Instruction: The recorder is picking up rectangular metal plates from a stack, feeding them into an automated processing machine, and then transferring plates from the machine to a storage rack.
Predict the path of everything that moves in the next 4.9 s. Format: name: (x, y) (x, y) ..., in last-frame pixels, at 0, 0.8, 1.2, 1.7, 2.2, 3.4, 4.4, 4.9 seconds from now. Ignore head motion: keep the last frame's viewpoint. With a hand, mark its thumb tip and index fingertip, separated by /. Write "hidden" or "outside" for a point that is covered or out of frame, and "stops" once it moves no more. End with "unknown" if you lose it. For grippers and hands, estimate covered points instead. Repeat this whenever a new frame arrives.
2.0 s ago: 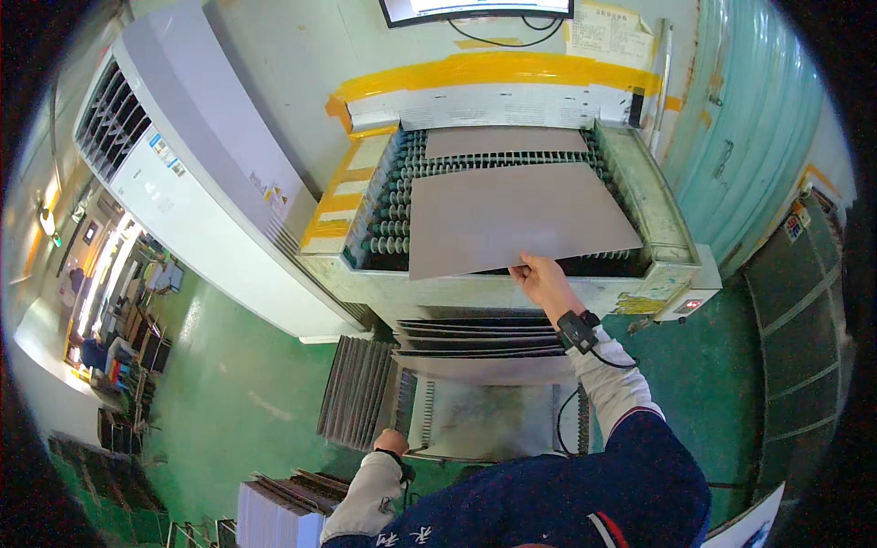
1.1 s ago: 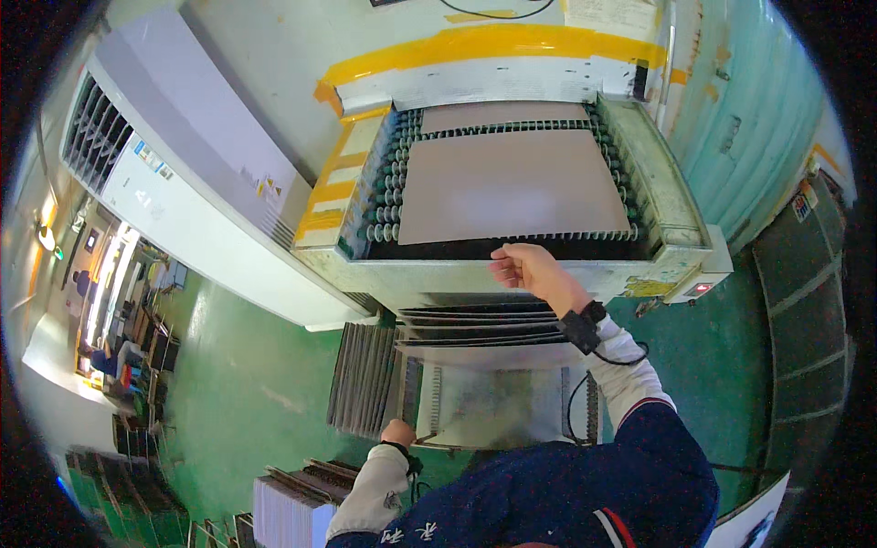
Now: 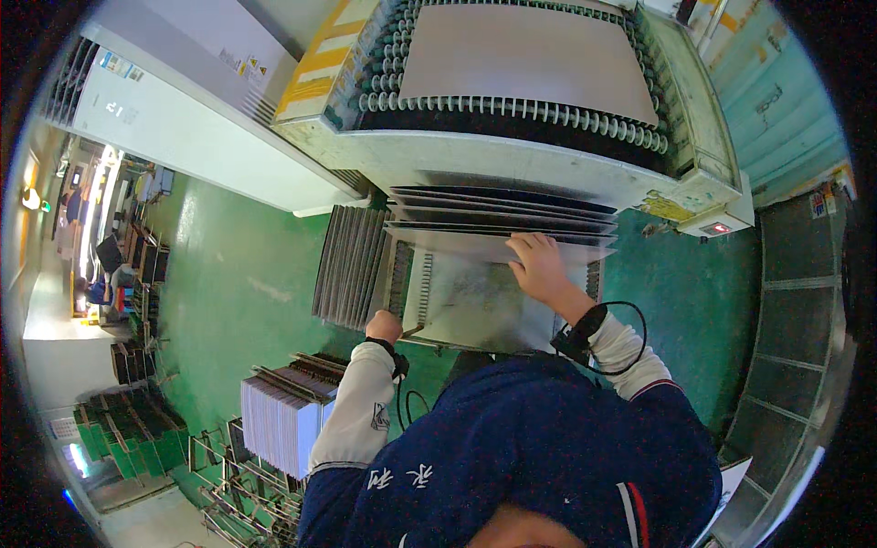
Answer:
rectangular copper-colored metal plate: (491, 248) (477, 255) (471, 247) (477, 244) (475, 247) (474, 251) (486, 178) (480, 157)
right hand: (515, 263)/(512, 242) (499, 253)/(504, 244) (500, 245)/(507, 241) (502, 245)/(509, 241) (502, 244)/(511, 239) (502, 250)/(509, 243) (580, 199)/(584, 189) (573, 202)/(566, 183)

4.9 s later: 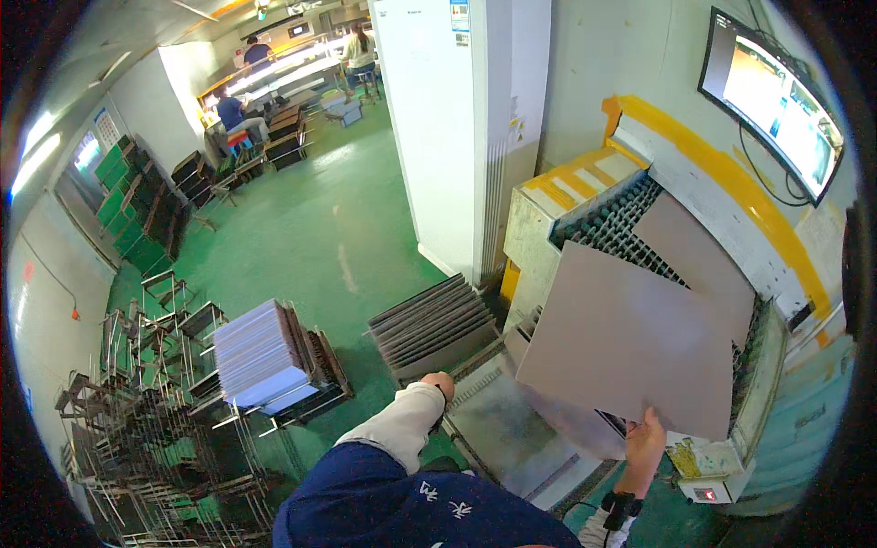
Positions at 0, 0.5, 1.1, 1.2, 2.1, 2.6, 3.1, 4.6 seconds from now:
rectangular copper-colored metal plate: (630, 340) (654, 334) (667, 323) (670, 324) (679, 326) (675, 317) (676, 309) (677, 292)
left hand: (444, 393)/(442, 390) (441, 388)/(437, 384) (433, 392)/(429, 385) (434, 393)/(429, 386) (439, 392)/(434, 385) (430, 391)/(427, 384) (426, 392)/(424, 385) (441, 391)/(438, 389)
right hand: (651, 410)/(655, 396) (635, 395)/(634, 392) (638, 374)/(634, 371) (641, 373)/(638, 370) (646, 370)/(638, 371) (647, 362)/(636, 363) (651, 355)/(632, 359) (558, 407)/(568, 396)

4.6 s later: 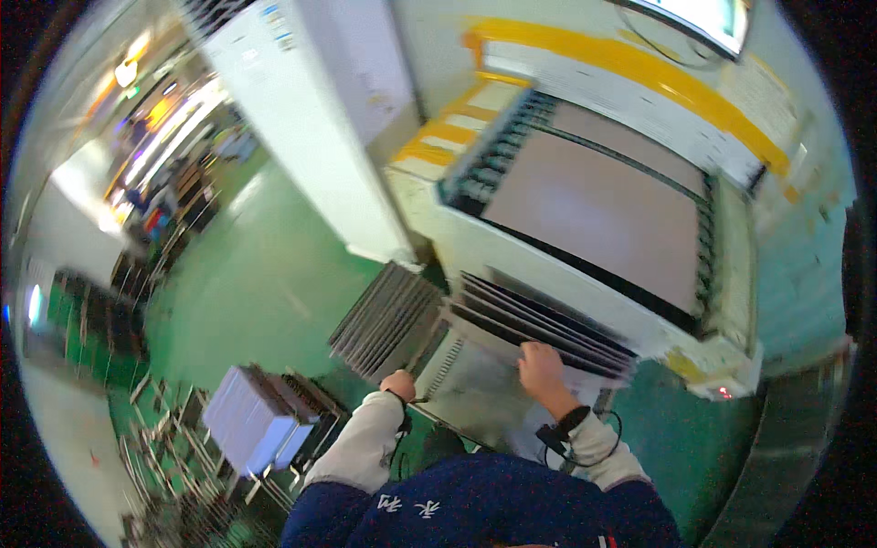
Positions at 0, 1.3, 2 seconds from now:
right hand: (522, 363)/(527, 349) (543, 348)/(550, 345) (541, 344)/(549, 340)

